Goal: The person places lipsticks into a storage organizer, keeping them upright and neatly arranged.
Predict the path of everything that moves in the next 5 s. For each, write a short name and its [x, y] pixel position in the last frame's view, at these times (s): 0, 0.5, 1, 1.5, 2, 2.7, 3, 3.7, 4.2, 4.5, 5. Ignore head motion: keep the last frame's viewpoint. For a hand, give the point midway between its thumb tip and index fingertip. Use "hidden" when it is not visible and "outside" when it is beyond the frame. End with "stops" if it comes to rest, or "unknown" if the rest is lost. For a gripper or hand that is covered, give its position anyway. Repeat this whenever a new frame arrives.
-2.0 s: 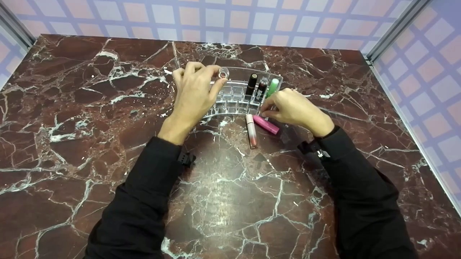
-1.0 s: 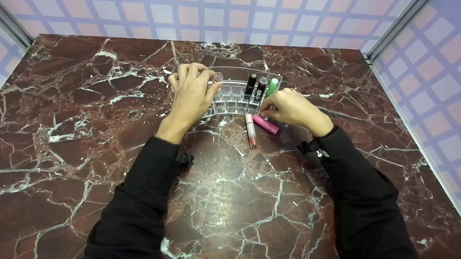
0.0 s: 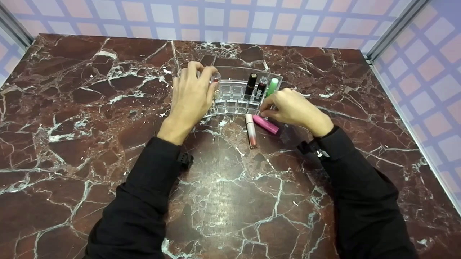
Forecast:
left hand: [213, 75] [212, 76] [212, 70] [195, 77] [189, 92] [191, 105] [190, 104] [188, 112] stops

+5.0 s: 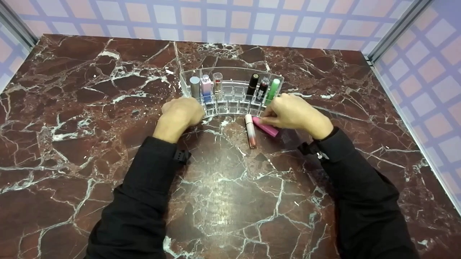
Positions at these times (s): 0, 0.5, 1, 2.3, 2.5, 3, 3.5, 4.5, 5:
bright pink lipstick: [266, 127] [268, 129] [272, 130] [271, 116] [266, 107] [249, 86] [239, 93] [239, 93] [243, 96]
left hand: [191, 112] [191, 111] [191, 114] [190, 111] [192, 112] [215, 106] [237, 115] [236, 108] [245, 114]
right hand: [258, 120] [260, 126] [264, 129] [262, 113] [256, 101] [240, 74] [235, 79] [239, 79] [238, 81]

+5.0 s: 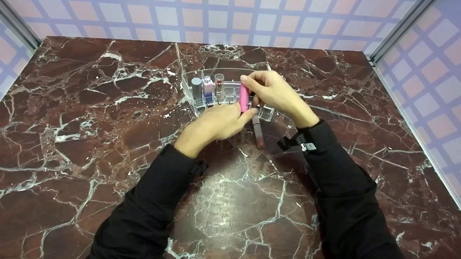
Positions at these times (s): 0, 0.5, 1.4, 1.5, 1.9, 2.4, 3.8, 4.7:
bright pink lipstick: [244, 97] [244, 99] [244, 97] [244, 92] [247, 81] [245, 81] [241, 87] [241, 87]
left hand: [246, 115] [247, 118] [241, 120] [237, 121] [222, 116] [198, 114] [195, 108] [195, 107]
right hand: [240, 83] [239, 85] [239, 80] [240, 76] [244, 67] [243, 70] [240, 78] [258, 59]

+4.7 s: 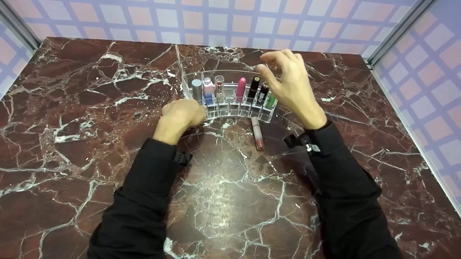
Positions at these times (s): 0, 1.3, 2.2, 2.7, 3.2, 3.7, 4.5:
left hand: [195, 109] [191, 113] [193, 115] [195, 116] [195, 116] [199, 111] [248, 123]
right hand: [258, 62] [269, 111] stops

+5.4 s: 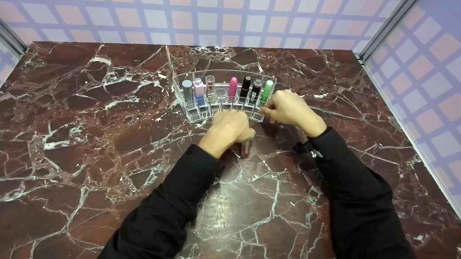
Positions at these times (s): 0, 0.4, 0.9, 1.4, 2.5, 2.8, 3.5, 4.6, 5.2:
white and coral lip gloss tube: [246, 142] [240, 143] [247, 131] [253, 113] [249, 87] [247, 87] [246, 89] [244, 93] [243, 95]
left hand: [241, 133] [240, 133] [248, 124] [248, 107] [245, 77] stops
right hand: [261, 113] [261, 113] [260, 112] [265, 107] [252, 97] [252, 98] [249, 101] [245, 108] [243, 110]

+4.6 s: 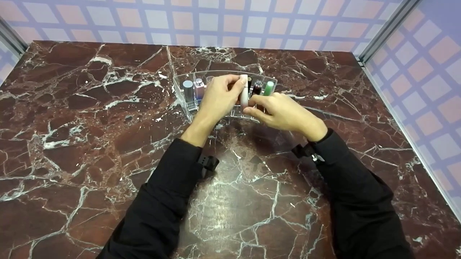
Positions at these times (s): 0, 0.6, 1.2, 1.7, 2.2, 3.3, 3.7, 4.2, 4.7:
white and coral lip gloss tube: [244, 94] [244, 96] [242, 93] [236, 78] [230, 74] [226, 77] [226, 79] stops
left hand: [243, 78] [244, 79] [243, 75] [236, 69] [230, 66] [225, 67] [225, 69] [226, 72] [225, 74]
right hand: [246, 109] [243, 110] [248, 114] [259, 114] stops

